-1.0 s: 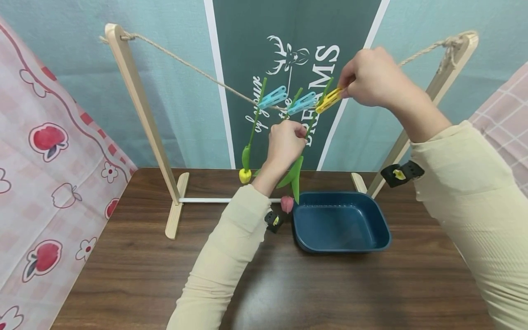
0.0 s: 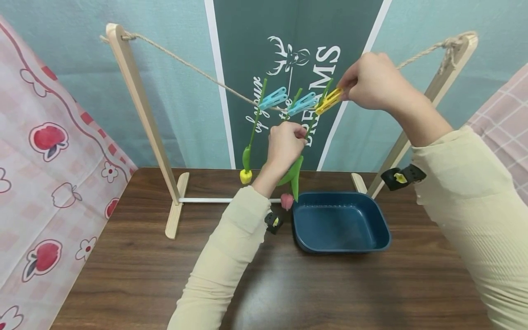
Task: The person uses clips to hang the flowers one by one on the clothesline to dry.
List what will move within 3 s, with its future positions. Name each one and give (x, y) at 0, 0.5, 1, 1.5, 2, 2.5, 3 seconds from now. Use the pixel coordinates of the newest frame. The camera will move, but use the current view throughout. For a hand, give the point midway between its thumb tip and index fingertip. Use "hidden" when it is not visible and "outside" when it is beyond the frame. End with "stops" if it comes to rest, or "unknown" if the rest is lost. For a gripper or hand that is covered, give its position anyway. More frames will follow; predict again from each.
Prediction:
left hand: (312, 136) (312, 135) (310, 135) (309, 137) (302, 142) (292, 146) (285, 149)
right hand: (349, 90) (347, 85) (348, 82) (352, 91) (348, 105) (348, 117) (349, 129)

